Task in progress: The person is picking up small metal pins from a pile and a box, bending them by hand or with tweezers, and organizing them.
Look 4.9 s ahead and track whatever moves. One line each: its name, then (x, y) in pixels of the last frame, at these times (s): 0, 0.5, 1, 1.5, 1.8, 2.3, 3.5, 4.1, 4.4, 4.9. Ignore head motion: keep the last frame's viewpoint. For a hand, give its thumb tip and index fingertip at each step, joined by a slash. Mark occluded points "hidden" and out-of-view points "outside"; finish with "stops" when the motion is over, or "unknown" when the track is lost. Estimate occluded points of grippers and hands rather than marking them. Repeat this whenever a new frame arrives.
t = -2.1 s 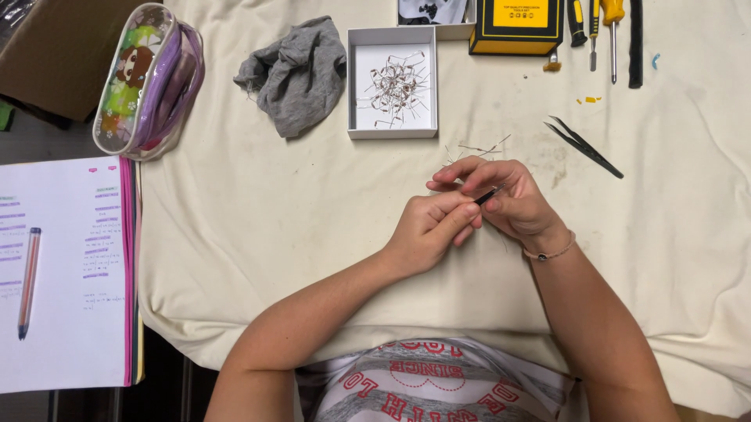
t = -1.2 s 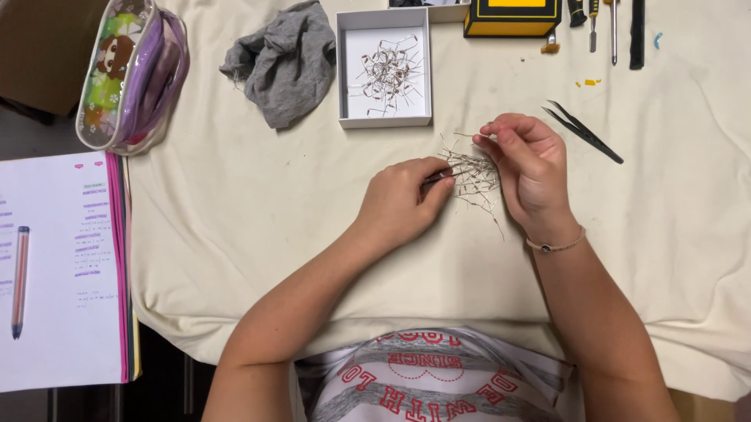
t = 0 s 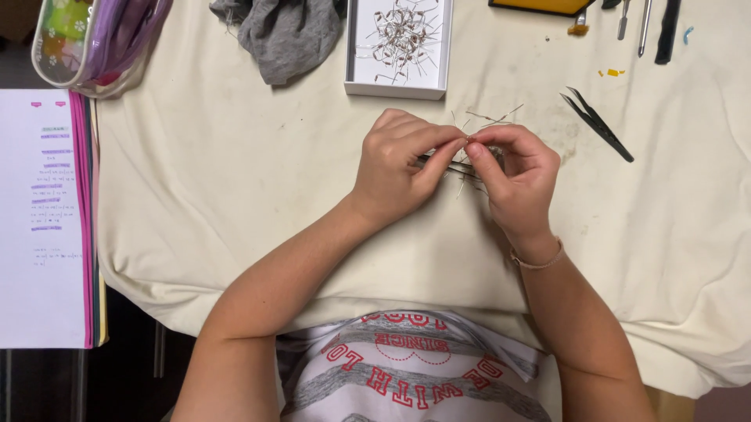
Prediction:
straight black tweezers: (444, 165) (444, 165) (444, 165) (444, 165) (444, 165) (444, 165) (455, 149) (470, 142) (466, 143) (488, 158)
small metal pin: (467, 138) (465, 136) (464, 132) (426, 93) (400, 37) hidden hidden hidden hidden hidden
small metal pin: hidden hidden hidden hidden hidden (483, 124) (489, 125) (493, 128) (488, 127) (503, 144)
left hand: (457, 137)/(462, 137) (455, 137)/(461, 135) (453, 132)/(458, 128) (419, 102)/(426, 98) (393, 44)/(401, 41) (454, 151)/(467, 129) (462, 150)/(470, 151) (457, 148)/(466, 164) (456, 147)/(465, 163) (470, 162)/(477, 187)
right hand: (469, 145)/(473, 140) (469, 140)/(472, 139) (462, 147)/(471, 129) (624, 90)/(639, 69) (542, 105)/(541, 91) (496, 136)/(497, 134) (507, 126)/(504, 119) (499, 133)/(517, 127) (499, 135)/(517, 128) (512, 148)/(490, 132)

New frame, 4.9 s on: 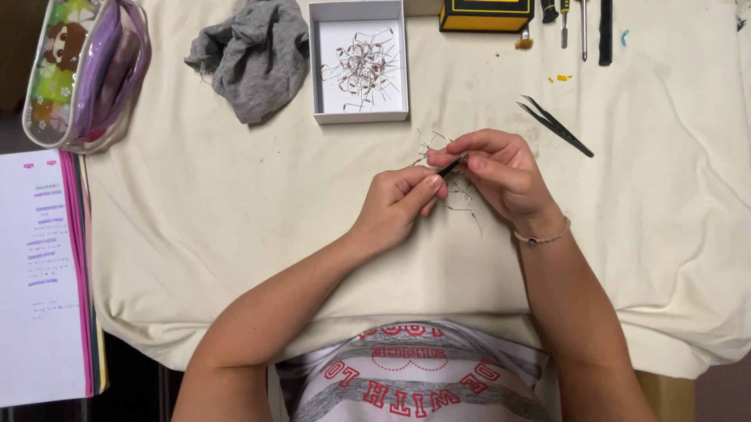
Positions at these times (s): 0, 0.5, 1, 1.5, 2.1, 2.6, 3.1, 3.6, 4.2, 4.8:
straight black tweezers: (441, 173) (446, 177) (448, 178) (449, 182) (449, 177) (436, 168) (400, 198) (380, 252) stops
small metal pin: (464, 157) (465, 160) (466, 161) (468, 161) (469, 156) (452, 145) (457, 137) (429, 158) stops
left hand: (436, 177)/(446, 200) (442, 178)/(454, 198) (445, 179)/(455, 202) (448, 184)/(458, 203) (445, 180)/(454, 205) (434, 173)/(451, 188) (415, 199)/(415, 194) (420, 161)/(427, 150) (421, 169)/(430, 161) (424, 171)/(429, 163)
right hand: (472, 160)/(451, 147) (479, 172)/(455, 148) (467, 178)/(452, 150) (461, 181)/(454, 152) (467, 178)/(444, 174) (458, 166)/(451, 163) (478, 136)/(477, 142) (434, 171)/(436, 169) (441, 165)/(441, 164) (442, 164)/(441, 168)

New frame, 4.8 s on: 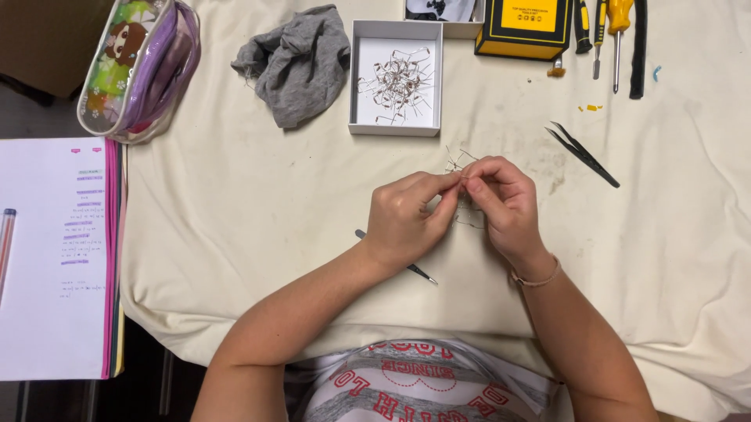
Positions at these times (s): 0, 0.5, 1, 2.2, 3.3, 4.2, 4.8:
straight black tweezers: (404, 261) (404, 261) (404, 261) (409, 265) (447, 189) (455, 186) (456, 188)
small metal pin: hidden hidden hidden (472, 156) (489, 162) (479, 164) (479, 167)
left hand: (454, 185)/(460, 177) (448, 175)/(451, 168) (448, 178)/(450, 170) (404, 265)/(422, 235) (452, 197)/(465, 187) (454, 192)/(467, 190) (454, 195)/(468, 197)
right hand: (470, 179)/(469, 184) (456, 187)/(460, 178) (455, 188)/(461, 180) (483, 166)/(483, 165) (513, 154)/(499, 175) (496, 170)/(486, 177) (498, 173)/(488, 177)

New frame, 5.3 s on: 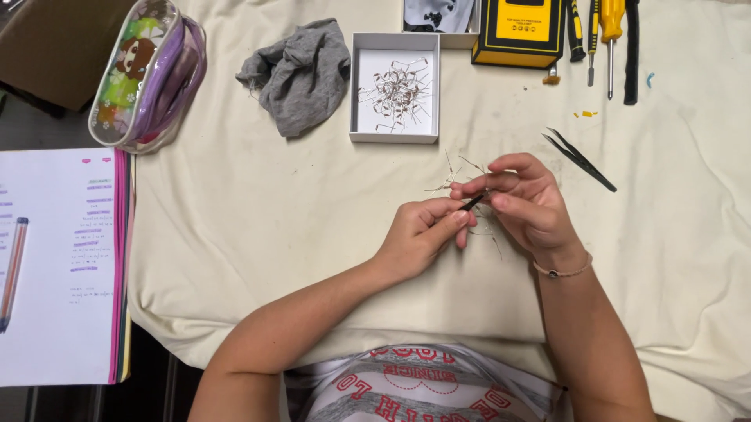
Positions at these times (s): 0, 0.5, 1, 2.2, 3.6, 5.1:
straight black tweezers: (465, 207) (468, 215) (467, 213) (471, 215) (470, 213) (392, 108)
small metal pin: (487, 191) (492, 202) (487, 201) (488, 200) (489, 198) (410, 98)
left hand: (464, 212)/(478, 220) (469, 220)/(477, 232) (469, 216)/(475, 231) (471, 221)/(483, 229) (468, 220)/(478, 221) (382, 115)/(380, 118)
right hand: (495, 202)/(490, 168) (498, 224)/(478, 191) (492, 220)/(474, 190) (478, 224)/(466, 191) (484, 216)/(468, 208) (501, 175)/(498, 175)

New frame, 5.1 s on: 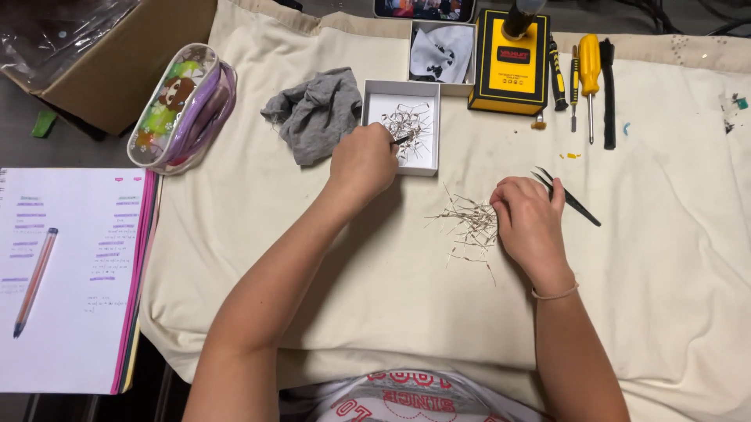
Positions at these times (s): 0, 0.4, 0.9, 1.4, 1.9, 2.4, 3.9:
straight black tweezers: (397, 142) (397, 139) (432, 213) (444, 214) (439, 209) (434, 204) (451, 218)
small metal pin: hidden hidden (484, 189) (491, 184) (490, 176) (481, 185) (475, 193)
left hand: (388, 148)/(385, 150) (392, 148)/(389, 146) (443, 211)/(445, 202) (451, 218)/(459, 214) (446, 211)/(455, 210) (441, 205)/(450, 205) (458, 223)/(466, 219)

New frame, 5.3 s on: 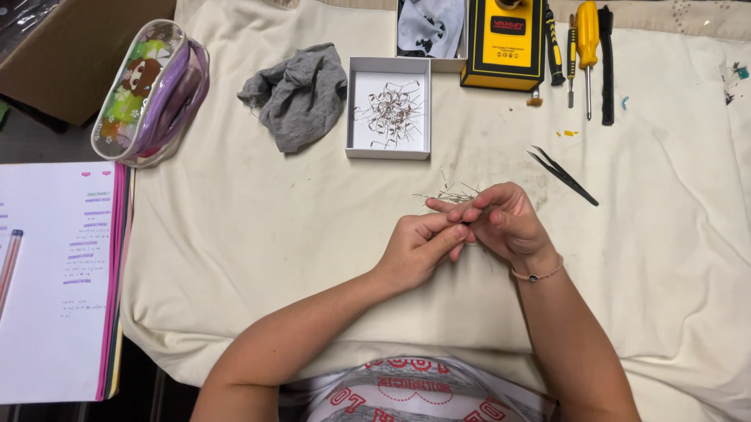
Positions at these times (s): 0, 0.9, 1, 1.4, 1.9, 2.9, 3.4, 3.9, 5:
straight black tweezers: (458, 224) (465, 220) (465, 221) (470, 225) (472, 228) (469, 225) (461, 217) (447, 211) (407, 259)
small metal pin: (480, 211) (477, 209) (477, 211) (483, 215) (484, 217) (484, 210) (475, 205) (470, 183) (484, 178)
left hand: (465, 223)/(470, 241) (466, 220)/(472, 237) (466, 223)/(473, 238) (469, 228)/(477, 241) (473, 231)/(481, 247) (471, 228)/(477, 246) (461, 221)/(469, 233) (459, 211)/(465, 206) (474, 179)/(484, 177)
right hand: (491, 221)/(477, 203) (474, 222)/(469, 200) (473, 222)/(470, 202) (475, 225)/(479, 209) (483, 235)/(471, 211) (477, 225)/(466, 221) (470, 217)/(454, 210) (476, 188)/(476, 188) (485, 186)/(484, 187)

